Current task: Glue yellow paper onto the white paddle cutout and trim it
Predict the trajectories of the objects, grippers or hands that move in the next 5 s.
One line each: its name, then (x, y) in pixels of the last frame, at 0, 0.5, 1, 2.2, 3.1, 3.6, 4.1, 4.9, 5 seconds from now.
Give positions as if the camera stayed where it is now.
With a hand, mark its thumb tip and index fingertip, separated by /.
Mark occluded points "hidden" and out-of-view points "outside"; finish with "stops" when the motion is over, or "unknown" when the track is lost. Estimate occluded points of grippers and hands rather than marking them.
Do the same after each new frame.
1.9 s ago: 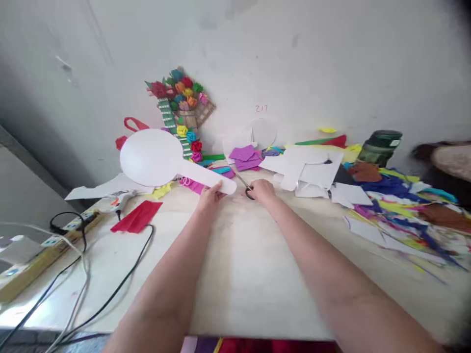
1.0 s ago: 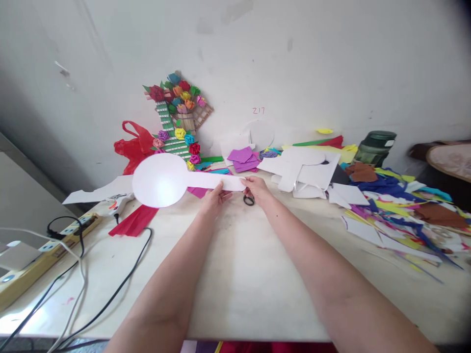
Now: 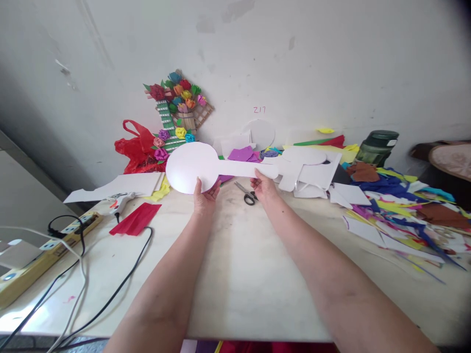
large white paddle cutout: (206, 168) (217, 166) (233, 169) (222, 165) (222, 165) (217, 164) (216, 161) (212, 160) (209, 160)
small white paddle cutout: (296, 161) (296, 161) (296, 161) (296, 161) (303, 150) (298, 128) (291, 138) (274, 149) (272, 150)
left hand: (199, 178)/(208, 176) (206, 178)/(207, 176) (210, 179)/(204, 178) (201, 179)/(199, 177) (203, 178)/(200, 175) (199, 178)/(196, 176) (198, 178)/(197, 175) (194, 178)/(193, 175) (193, 178)/(191, 175)
right hand: (255, 169)/(257, 170) (255, 167)/(255, 167) (252, 168)/(251, 170) (253, 194)/(251, 188) (284, 178)/(292, 170) (293, 169)/(298, 152) (281, 165)/(283, 160) (253, 161)/(253, 158) (251, 163)/(250, 161)

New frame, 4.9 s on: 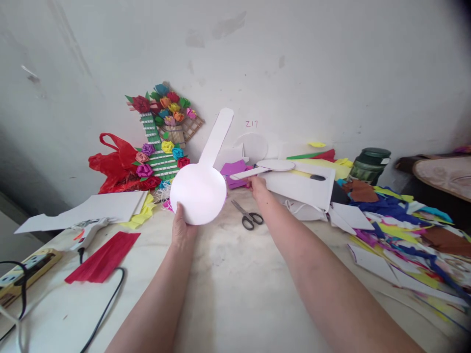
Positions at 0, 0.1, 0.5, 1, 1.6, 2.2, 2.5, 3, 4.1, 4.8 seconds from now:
large white paddle cutout: (202, 183) (198, 183) (200, 183) (208, 187) (213, 197) (225, 198) (229, 199) (215, 209) stops
small white paddle cutout: (269, 167) (267, 168) (265, 169) (265, 166) (281, 165) stops
white board with slot cut out: (301, 185) (301, 185) (301, 185) (301, 185) (301, 185) (301, 185) (296, 183) (293, 182) (292, 162) (239, 175)
right hand: (247, 179)/(247, 176) (245, 180)/(244, 179) (244, 180)/(242, 183) (235, 172)/(235, 172) (238, 195)/(238, 199) (257, 199)/(256, 194) (291, 187)/(296, 181) (318, 184)/(316, 183) (323, 159)/(321, 153) (302, 218)/(292, 196)

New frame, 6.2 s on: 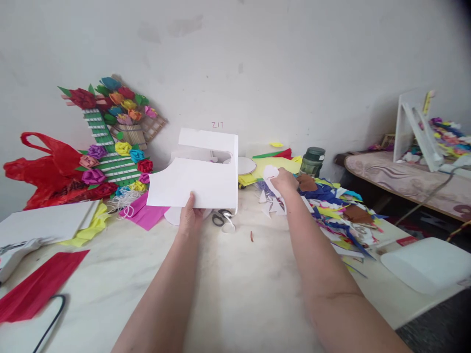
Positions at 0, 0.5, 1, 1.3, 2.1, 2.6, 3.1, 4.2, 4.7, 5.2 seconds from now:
white board with slot cut out: (200, 176) (210, 174) (221, 182) (217, 178) (207, 194) (207, 188) (225, 168) (270, 166) stops
white board scraps: (273, 181) (293, 202) stops
left hand: (194, 194)/(190, 188) (200, 194)/(198, 189) (205, 196)/(202, 190) (210, 198)/(205, 189) (191, 192)/(200, 190) (208, 199)/(202, 187) (191, 190)/(205, 188) (200, 196)/(203, 191) (123, 214)/(125, 209) (35, 244)/(25, 239)
right hand: (273, 179)/(276, 174) (268, 174)/(270, 178) (243, 180)/(243, 172) (239, 180)/(240, 172) (234, 197)/(229, 187) (234, 194)/(231, 183) (246, 184)/(245, 184) (256, 172)/(259, 176) (185, 212)/(182, 210) (98, 237)/(90, 231)

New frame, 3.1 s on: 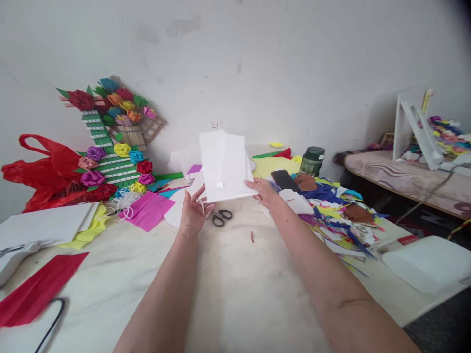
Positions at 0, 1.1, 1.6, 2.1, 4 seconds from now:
white board with slot cut out: (224, 169) (271, 166) stops
stack of long white board offcuts: (43, 225) (43, 225) (43, 225) (43, 225) (103, 183)
left hand: (190, 191)/(205, 188) (200, 197)/(203, 192) (123, 216)/(125, 211) (34, 247)/(24, 242) (86, 204)/(95, 203)
right hand: (246, 184)/(245, 184) (256, 172)/(259, 176) (185, 213)/(182, 211) (98, 240)/(89, 233) (129, 208)/(135, 209)

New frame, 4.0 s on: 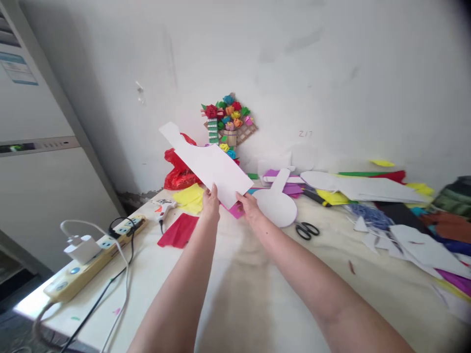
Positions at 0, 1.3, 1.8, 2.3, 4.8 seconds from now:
large white paddle cutout: (274, 203) (274, 203) (274, 203) (274, 203) (294, 192)
stack of long white board offcuts: (212, 170) (366, 181) (369, 181) (377, 182) (384, 182)
left hand: (214, 183)/(214, 183) (282, 198)/(276, 194) (278, 196)/(273, 194) (270, 194)/(268, 194) (245, 190)/(247, 192)
right hand: (236, 193)/(237, 195) (352, 189)/(354, 190) (362, 186)/(358, 187) (364, 186)/(362, 186) (314, 191)/(316, 191)

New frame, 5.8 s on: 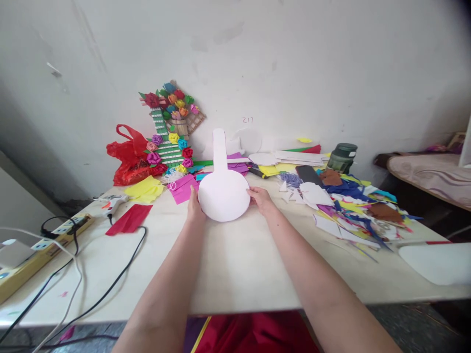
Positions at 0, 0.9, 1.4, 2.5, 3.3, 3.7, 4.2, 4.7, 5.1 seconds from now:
large white paddle cutout: (223, 188) (222, 189) (219, 188) (229, 180) (230, 183) (233, 182) (229, 183) (221, 182) (205, 180)
red crepe paper piece: (130, 220) (130, 220) (130, 220) (165, 195) (172, 200) (154, 205) (142, 209) stops
black glue gun cord: (125, 271) (125, 271) (125, 271) (125, 271) (125, 271) (124, 231) (118, 267) stops
left hand: (195, 187)/(207, 188) (197, 191)/(203, 199) unknown
right hand: (246, 191)/(245, 190) (242, 195)/(243, 192) (241, 194)/(241, 191) (248, 191)/(249, 189) (251, 190)/(252, 187) (253, 190)/(253, 187) (249, 191)/(249, 189) (254, 185)/(252, 186) (245, 197)/(245, 194)

